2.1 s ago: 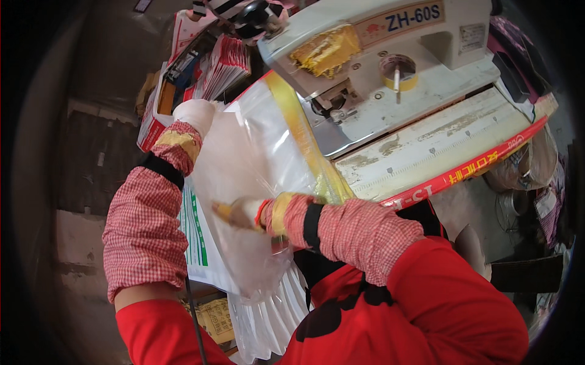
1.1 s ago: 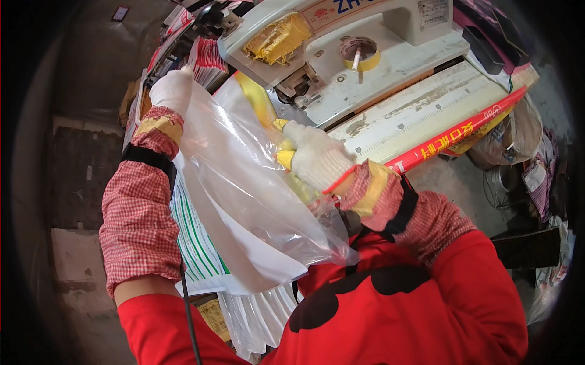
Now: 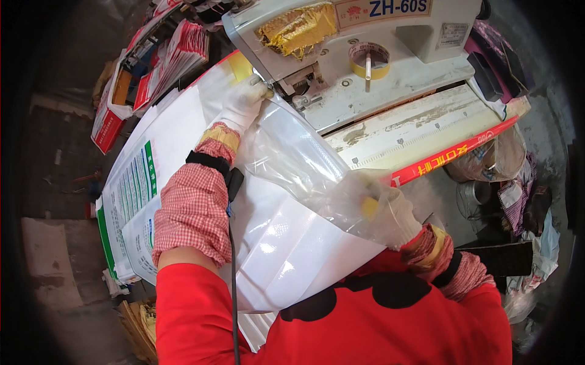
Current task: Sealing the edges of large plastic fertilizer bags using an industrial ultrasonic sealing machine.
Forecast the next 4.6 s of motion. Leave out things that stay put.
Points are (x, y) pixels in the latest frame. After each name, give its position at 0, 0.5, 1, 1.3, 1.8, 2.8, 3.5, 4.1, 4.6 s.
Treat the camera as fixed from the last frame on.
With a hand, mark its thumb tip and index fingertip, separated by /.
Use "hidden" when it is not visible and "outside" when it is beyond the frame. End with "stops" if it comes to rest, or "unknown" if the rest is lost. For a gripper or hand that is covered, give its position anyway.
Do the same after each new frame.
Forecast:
white printed fertilizer bag with clear liner: (251, 224) (245, 212) (220, 159) (242, 202) (236, 190) (223, 184) (207, 183) (207, 166) (219, 169)
left hand: (270, 93)/(273, 89) (264, 112)/(270, 109) (214, 48)/(217, 39) (340, 180)/(348, 126) (309, 175)/(292, 165) (326, 301)/(311, 291) (332, 304)/(325, 297) (334, 283)/(327, 271) (327, 300)/(320, 293)
right hand: (361, 197)/(349, 187) (368, 229)/(366, 210) (278, 119)/(279, 113) (284, 117)/(282, 119) (282, 126)/(283, 121) (290, 141)/(294, 133) (276, 159)/(277, 155) (280, 195)/(278, 189) (277, 161)/(274, 157)

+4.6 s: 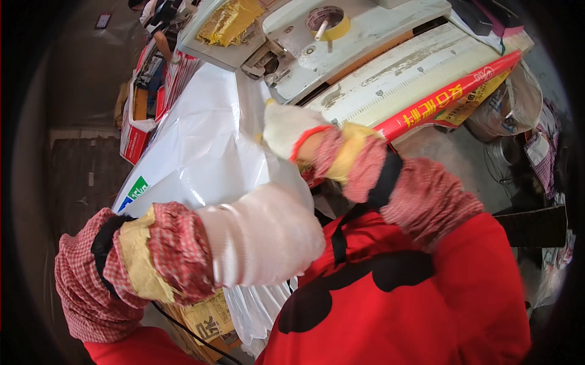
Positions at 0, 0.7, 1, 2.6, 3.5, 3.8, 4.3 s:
white printed fertilizer bag with clear liner: (201, 151) (178, 164) (199, 143) (131, 136) (152, 168) (227, 221) (210, 237)
left hand: (294, 261)/(286, 253) (205, 143)/(169, 122) (308, 241)/(305, 228) (86, 238)/(66, 239) (164, 245)/(159, 234) (188, 284)/(189, 279) (234, 310)/(242, 292)
right hand: (266, 137)/(265, 134) (255, 108)/(246, 125) (274, 92)/(257, 106) (205, 149)/(201, 148) (224, 134)/(226, 132) (246, 276)/(240, 276) (257, 160)/(238, 144)

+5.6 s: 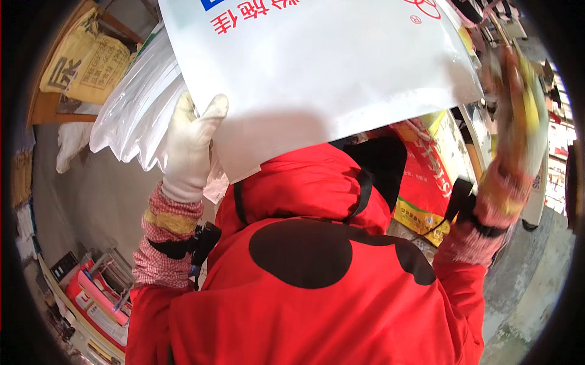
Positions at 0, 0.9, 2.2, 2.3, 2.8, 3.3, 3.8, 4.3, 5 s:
white printed fertilizer bag with clear liner: (302, 50) (100, 23) (155, 59) (156, 51) (168, 57) (192, 32) outside hidden hidden
left hand: (224, 101)/(226, 84) (88, 127)/(88, 122) (147, 157)/(147, 152) (146, 149)/(147, 146) (177, 153)/(171, 151) (174, 64)/(169, 46) (411, 32)/(407, 20) (425, 5)/(416, 7) outside
right hand: (516, 74)/(501, 48) outside (248, 44)/(255, 30) (253, 49)/(260, 34) (265, 60)/(270, 43) (257, 61)/(258, 46) (413, 90)/(397, 84) (428, 14)/(426, 18) (399, 5)/(405, 2)

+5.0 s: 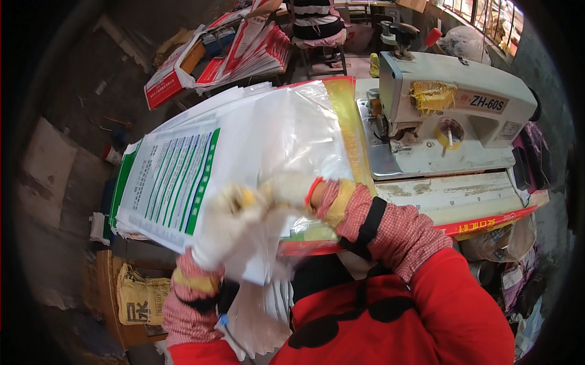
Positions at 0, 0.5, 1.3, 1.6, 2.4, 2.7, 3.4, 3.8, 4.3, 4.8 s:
white printed fertilizer bag with clear liner: (210, 182) (222, 218) (219, 189) (253, 187) (259, 201) (267, 219) (311, 228) (314, 211) (300, 177) (294, 176)
left hand: (260, 208)/(253, 208) (276, 180)/(279, 157) (246, 52)/(249, 45) (282, 30)/(278, 28) (296, 34)/(281, 43) (305, 65)/(298, 66) (356, 120)/(357, 118) (357, 116)/(355, 113) (379, 129)/(383, 123) (417, 217)/(402, 214)
right hand: (280, 159)/(281, 152) (271, 153)/(263, 147) (254, 244)/(246, 232) (315, 274)/(299, 247) (341, 204)/(348, 203) (314, 202)/(312, 194) (407, 250)/(409, 235) (395, 248)/(397, 226) (379, 155)/(377, 157) (371, 162)/(371, 161)

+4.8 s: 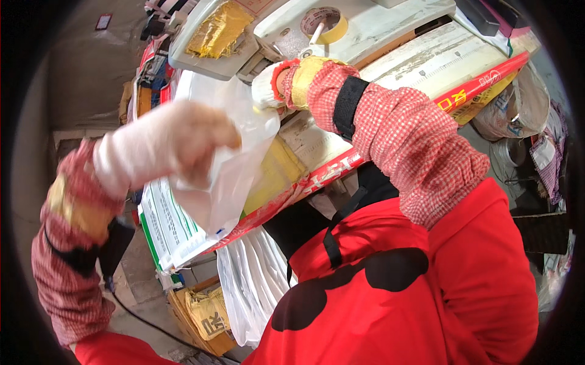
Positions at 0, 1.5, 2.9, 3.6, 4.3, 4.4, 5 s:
white printed fertilizer bag with clear liner: (224, 164) (194, 159) (199, 158) (172, 116) (128, 153) (128, 153) (133, 157)
left hand: (233, 183)/(235, 182) (282, 259)/(278, 253) (222, 146)/(226, 127) (266, 136)/(266, 131) (64, 213)/(46, 207) (65, 217)/(43, 215) (118, 218)/(113, 207)
right hand: (271, 112)/(276, 107) (258, 112)/(269, 118) (257, 137)/(265, 138) (261, 100)/(259, 106) (217, 149)/(217, 144) (208, 162)/(209, 156) (213, 104)/(195, 84)

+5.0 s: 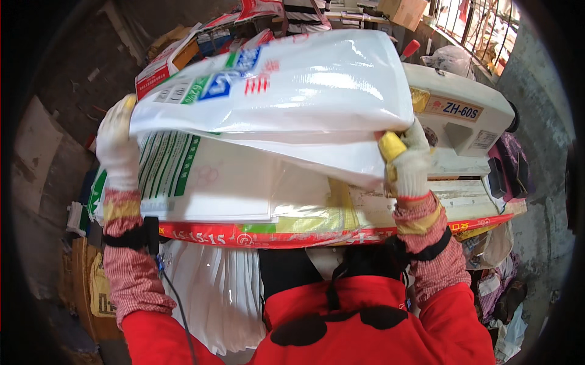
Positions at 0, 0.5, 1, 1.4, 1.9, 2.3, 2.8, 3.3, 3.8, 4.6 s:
white printed fertilizer bag with clear liner: (270, 91) (210, 202) (230, 231) (180, 250) (133, 291) (171, 298) (187, 295) (188, 287) (177, 272) (177, 272)
white printed fertilizer bag with clear liner: (201, 173) (201, 173) (201, 173) (201, 173) (201, 173) (201, 173) (201, 173) (201, 173) (201, 173) (203, 162)
left hand: (127, 121)/(132, 105) (139, 247)/(136, 242) (226, 301)/(230, 291) (136, 316)/(133, 310) outside/(150, 360) (211, 356)/(213, 355) (217, 345)/(218, 344) (227, 335)/(203, 332) (273, 207)/(268, 197) (271, 166)/(266, 166)
right hand: (378, 137)/(384, 114) (286, 180)/(267, 166) (309, 167)/(310, 150) (250, 174)/(243, 165) (155, 241)/(153, 240) (199, 254)/(197, 247) (243, 246)/(244, 243) (239, 255)/(244, 253) (289, 197)/(283, 198) (267, 149)/(272, 162)

